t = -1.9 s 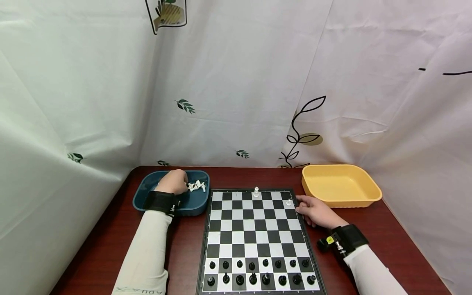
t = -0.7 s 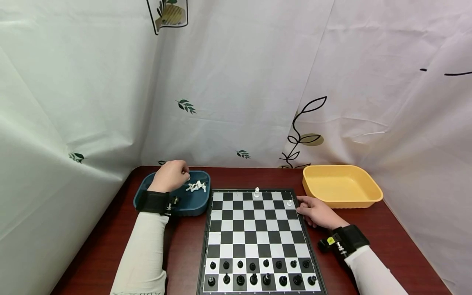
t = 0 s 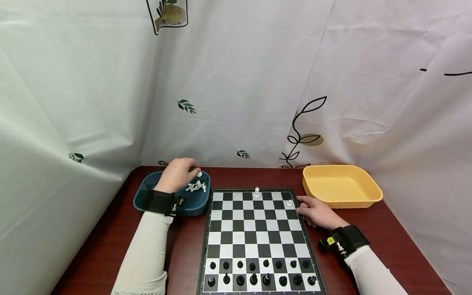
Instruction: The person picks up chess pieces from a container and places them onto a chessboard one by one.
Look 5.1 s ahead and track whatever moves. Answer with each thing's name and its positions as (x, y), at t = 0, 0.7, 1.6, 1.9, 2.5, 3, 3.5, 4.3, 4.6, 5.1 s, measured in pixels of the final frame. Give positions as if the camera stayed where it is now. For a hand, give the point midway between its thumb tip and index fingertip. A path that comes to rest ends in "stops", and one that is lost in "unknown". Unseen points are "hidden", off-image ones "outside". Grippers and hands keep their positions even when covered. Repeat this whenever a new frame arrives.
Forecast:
tall white chess piece: (199, 174) (218, 178) (243, 191) (246, 194) stops
left hand: (200, 171) (220, 174) (247, 189) (250, 192) (252, 194) (252, 194) (246, 189) (221, 173) (212, 173) (201, 177)

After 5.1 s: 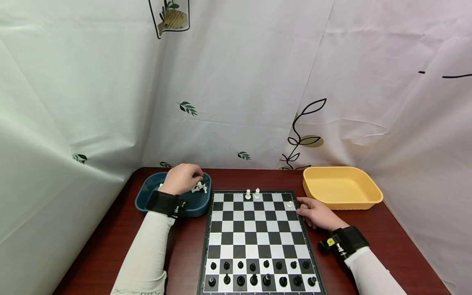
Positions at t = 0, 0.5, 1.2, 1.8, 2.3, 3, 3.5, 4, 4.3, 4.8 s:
white chess rook: hidden hidden hidden hidden hidden hidden hidden (196, 183) (199, 180) (207, 176)
left hand: (202, 178) (194, 175) (196, 185) (197, 192) (193, 194) (194, 189) (196, 184) (197, 180) (199, 177) (207, 174)

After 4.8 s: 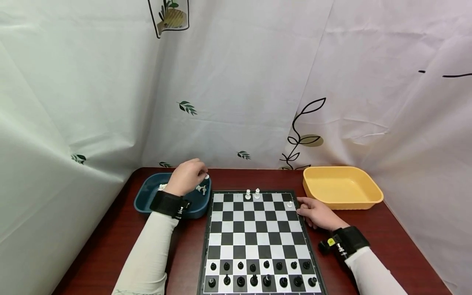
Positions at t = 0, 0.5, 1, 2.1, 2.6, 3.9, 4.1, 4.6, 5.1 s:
white chess rook: (206, 176) (221, 175) (235, 178) (262, 186) (271, 191) (284, 197) stops
left hand: (206, 174) (222, 175) (238, 178) (266, 186) (274, 191) (288, 196) stops

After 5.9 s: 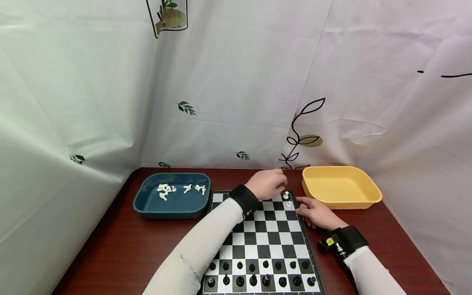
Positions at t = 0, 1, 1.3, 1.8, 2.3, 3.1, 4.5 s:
left hand: (287, 188) (254, 172) (247, 169) (228, 167) (208, 167) (189, 171) (193, 184)

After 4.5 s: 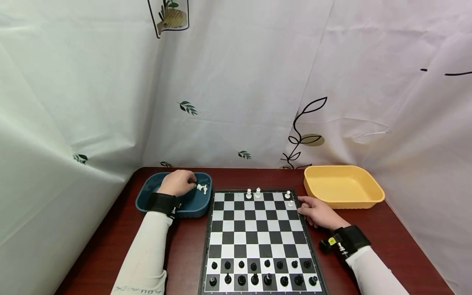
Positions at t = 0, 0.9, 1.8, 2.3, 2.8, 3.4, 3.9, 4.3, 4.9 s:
left hand: (195, 184) (189, 190) (190, 188) (190, 184) (191, 179) (192, 177) (195, 175) (197, 174) (200, 174)

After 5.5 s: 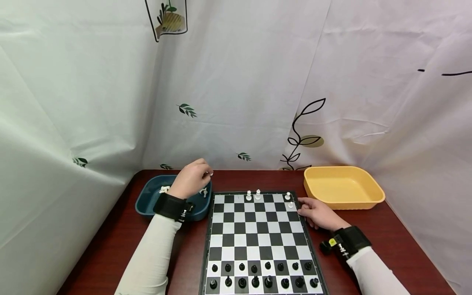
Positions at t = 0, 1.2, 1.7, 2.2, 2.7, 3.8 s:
white chess pawn: (211, 175) hidden hidden (277, 202) (280, 205) (281, 205)
left hand: (211, 175) (253, 189) (269, 198) (278, 203) (283, 206) (285, 207)

